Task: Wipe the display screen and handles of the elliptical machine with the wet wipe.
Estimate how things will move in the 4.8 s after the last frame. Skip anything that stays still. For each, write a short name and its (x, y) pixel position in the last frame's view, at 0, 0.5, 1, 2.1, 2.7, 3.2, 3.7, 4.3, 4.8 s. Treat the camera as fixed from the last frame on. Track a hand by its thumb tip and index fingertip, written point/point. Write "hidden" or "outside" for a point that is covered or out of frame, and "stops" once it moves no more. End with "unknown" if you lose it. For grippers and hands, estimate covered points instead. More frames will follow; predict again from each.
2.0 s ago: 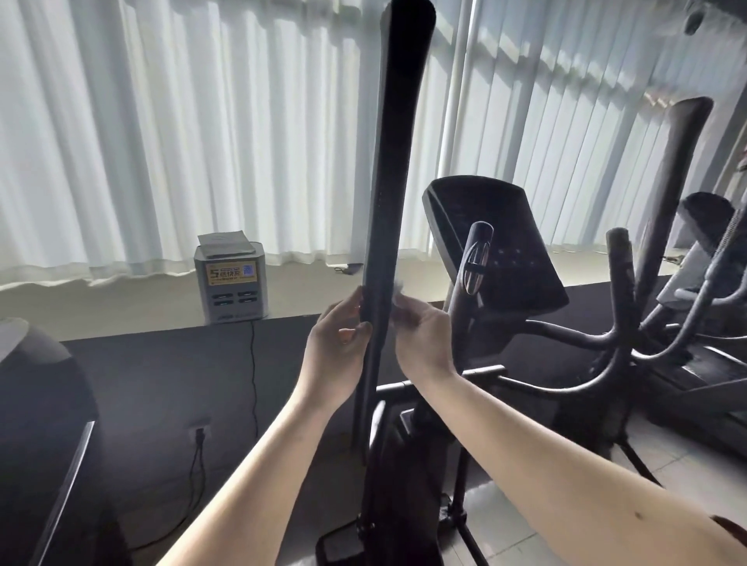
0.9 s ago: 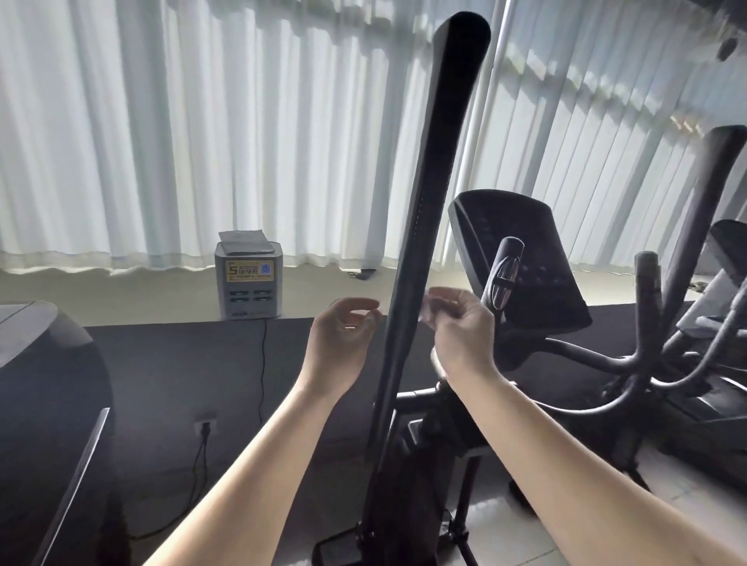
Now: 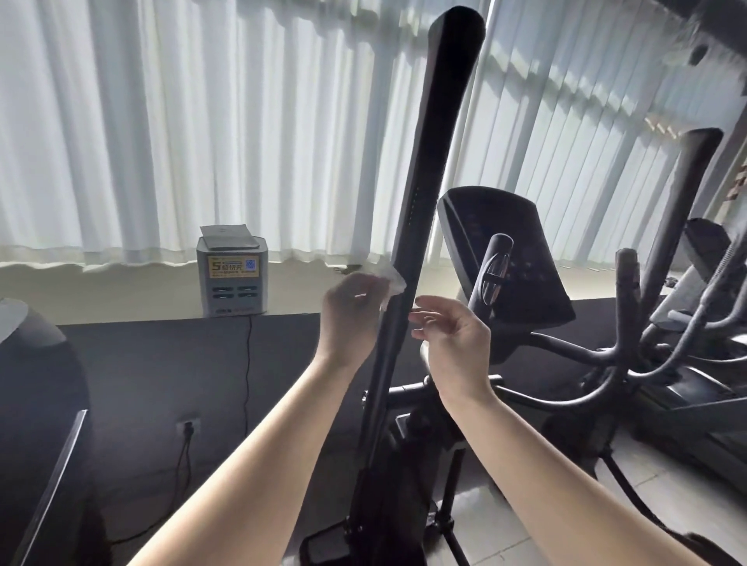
white wet wipe: (390, 280) (385, 310) (382, 342) (384, 377) (383, 376) (388, 376) (380, 382) (378, 404) (373, 468)
left hand: (384, 280)/(397, 289) (375, 303)/(401, 298) (377, 342)/(388, 340) (374, 371)/(390, 367) (370, 371)/(379, 368) (378, 370)/(382, 366) (355, 384)/(358, 374) (351, 415)/(356, 403) (360, 464)/(373, 463)
right hand: (431, 327)/(418, 304) (426, 347)/(412, 325) (424, 356)/(409, 336) (387, 369)/(395, 366) (374, 374)/(373, 361) (381, 378)/(376, 371) (374, 381)/(373, 373) (373, 404)/(383, 385) (363, 466)/(365, 451)

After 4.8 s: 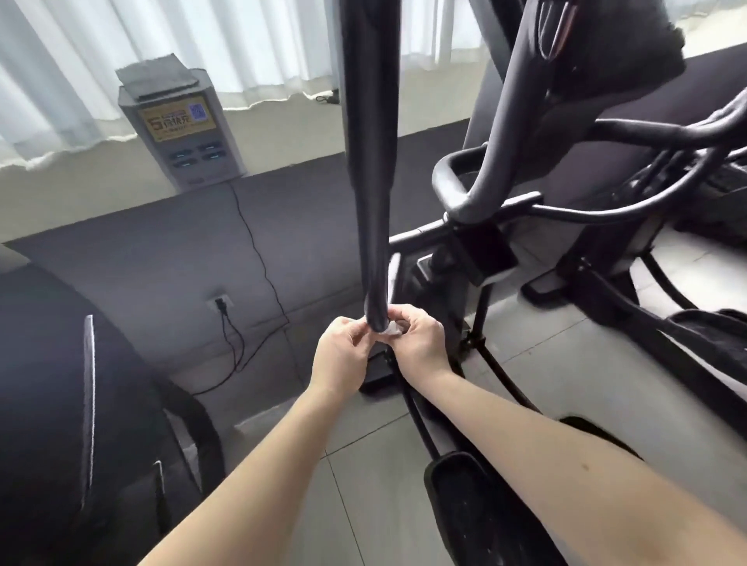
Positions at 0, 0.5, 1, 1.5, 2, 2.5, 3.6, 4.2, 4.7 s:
white wet wipe: (390, 331) (388, 317) (385, 308) (389, 314) (387, 290) (387, 258) (499, 355) (515, 399) (602, 345)
left hand: (375, 329)/(389, 327) (373, 356)/(386, 337) (369, 373)/(366, 354) (380, 355)/(381, 340) (366, 356)/(368, 343) (362, 359)/(365, 346) (496, 356)/(489, 351) (504, 391)/(504, 394) (599, 346)/(595, 345)
right hand: (378, 332)/(378, 316) (390, 328)/(387, 314) (399, 303)/(394, 303) (394, 316)/(396, 317) (403, 302)/(395, 287) (409, 283)/(383, 261) (495, 334)/(491, 341) (548, 372)/(544, 371) (603, 353)/(606, 354)

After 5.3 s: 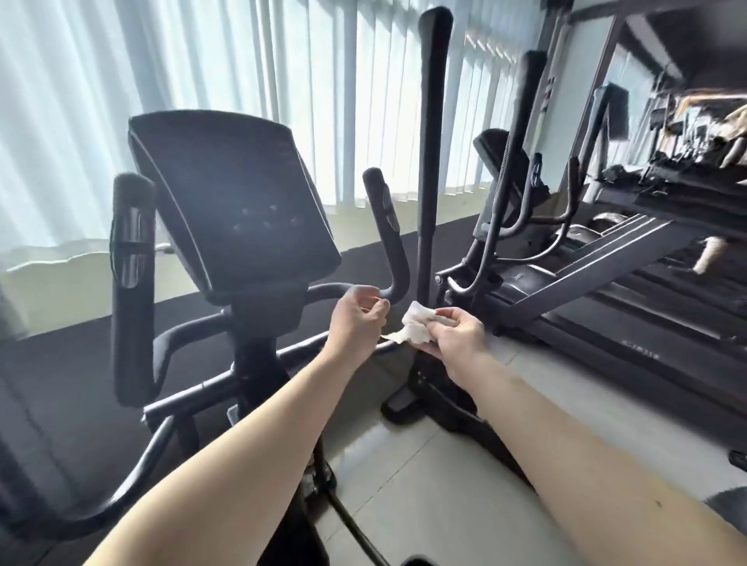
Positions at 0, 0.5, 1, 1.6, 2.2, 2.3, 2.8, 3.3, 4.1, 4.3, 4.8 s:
white wet wipe: (416, 324) (388, 181) (372, 179) (378, 205) (398, 240) (400, 240) (409, 259) (405, 296) (382, 301) (384, 283) (373, 293)
left hand: (383, 300)/(380, 293) (361, 183)/(371, 161) (347, 203)/(352, 171) (346, 219)/(352, 199) (369, 239)/(386, 218) (372, 254)/(391, 230) (376, 290)/(385, 274) (370, 300)/(377, 285) (380, 298)/(384, 299) (383, 286)/(383, 282) (373, 299)/(375, 297)
right hand: (422, 323)/(429, 319) (397, 176)/(389, 173) (375, 178)/(369, 174) (402, 225)/(378, 199) (399, 245)/(393, 227) (402, 239)/(394, 229) (408, 257)/(404, 269) (405, 290)/(409, 302) (390, 307)/(381, 300) (405, 316)/(393, 309) (411, 333)/(402, 328)

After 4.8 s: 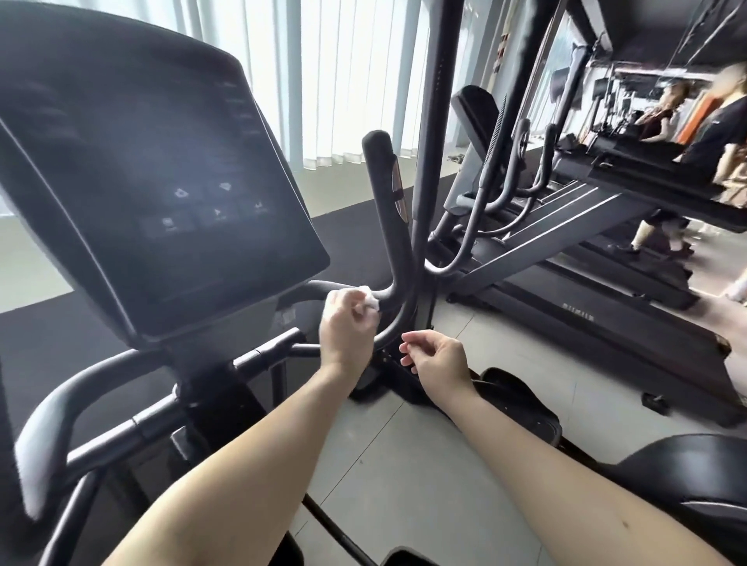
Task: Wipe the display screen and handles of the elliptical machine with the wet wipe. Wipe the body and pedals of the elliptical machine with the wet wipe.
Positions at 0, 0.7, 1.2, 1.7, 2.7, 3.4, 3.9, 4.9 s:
white wet wipe: (366, 299) (379, 293) (344, 293) (401, 362) outside outside outside outside
left hand: (367, 307)/(369, 304) (368, 305)/(382, 301) (343, 309)/(353, 298) (411, 373)/(407, 366) outside outside outside outside
right hand: (413, 346)/(403, 341) (401, 353)/(390, 349) (408, 364)/(397, 360) (407, 358)/(403, 355) outside outside outside outside

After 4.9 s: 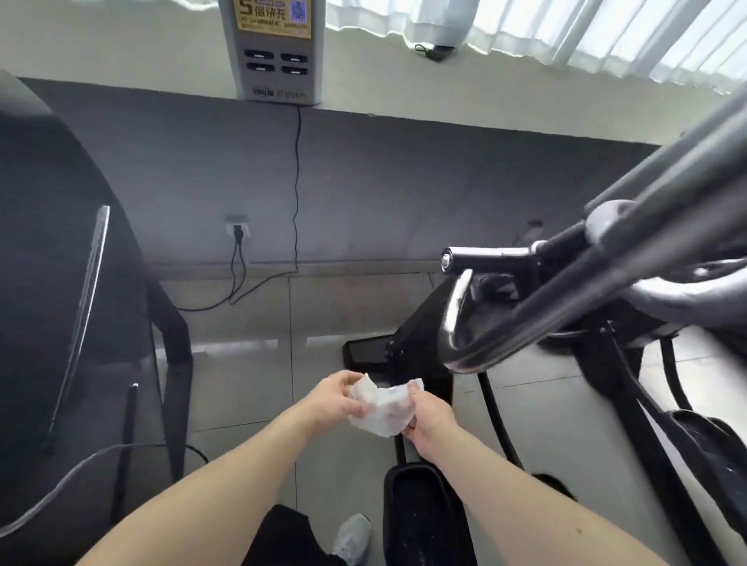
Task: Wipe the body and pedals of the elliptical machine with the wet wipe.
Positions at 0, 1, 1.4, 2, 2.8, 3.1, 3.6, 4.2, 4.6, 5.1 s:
white wet wipe: (384, 407) (384, 393) (402, 383) (433, 347) (460, 292) (445, 313) (443, 298) (430, 302) (443, 299) (448, 304)
left hand: (365, 418)/(366, 388) (377, 385)/(375, 380) (407, 380)/(401, 380) (410, 345)/(404, 330) (412, 332)/(405, 327) (411, 328)/(404, 323) (411, 320)/(403, 313) (405, 313)/(400, 308) stops
right hand: (405, 387)/(396, 394) (383, 393)/(391, 394) (409, 375)/(405, 376) (434, 351)/(434, 343) (454, 306)/(471, 287) (439, 331)/(446, 311) (433, 316)/(445, 294) (422, 318)/(428, 295) (436, 318)/(450, 297) (443, 321)/(454, 302)

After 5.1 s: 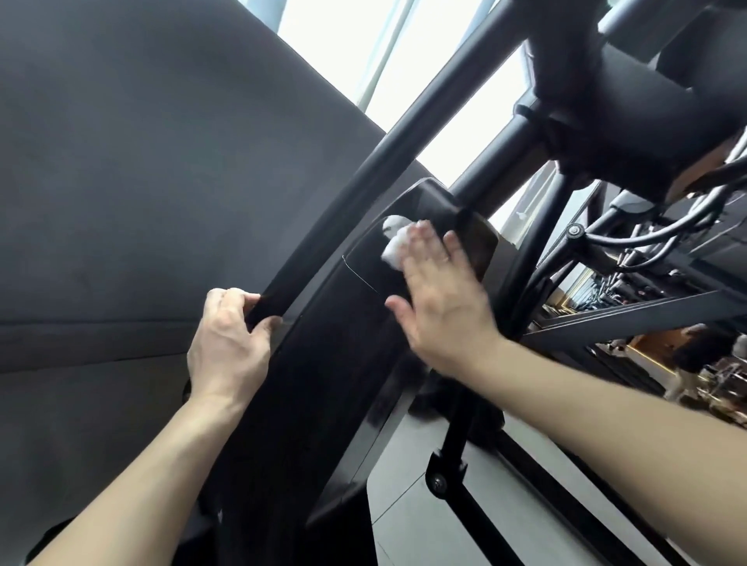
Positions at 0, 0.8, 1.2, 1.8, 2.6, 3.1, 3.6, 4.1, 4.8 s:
white wet wipe: (399, 245) (357, 367) (326, 357) (290, 383) (305, 305) (272, 391) (278, 474) (328, 412) (276, 479)
left hand: (274, 315)/(257, 306) (264, 333)/(251, 322) (262, 340)/(244, 336) (253, 341)/(238, 331) (222, 376)/(208, 373) (217, 373)/(205, 370) (222, 421)/(184, 431) (210, 404)/(190, 442) (209, 402)/(192, 435)
right hand: (394, 294)/(411, 239) (366, 416)/(363, 353) (323, 404)/(324, 338) (294, 422)/(288, 361) (301, 342)/(306, 285) (270, 428)/(264, 370) (285, 515)/(268, 455) (340, 470)/(331, 411) (294, 521)/(275, 462)

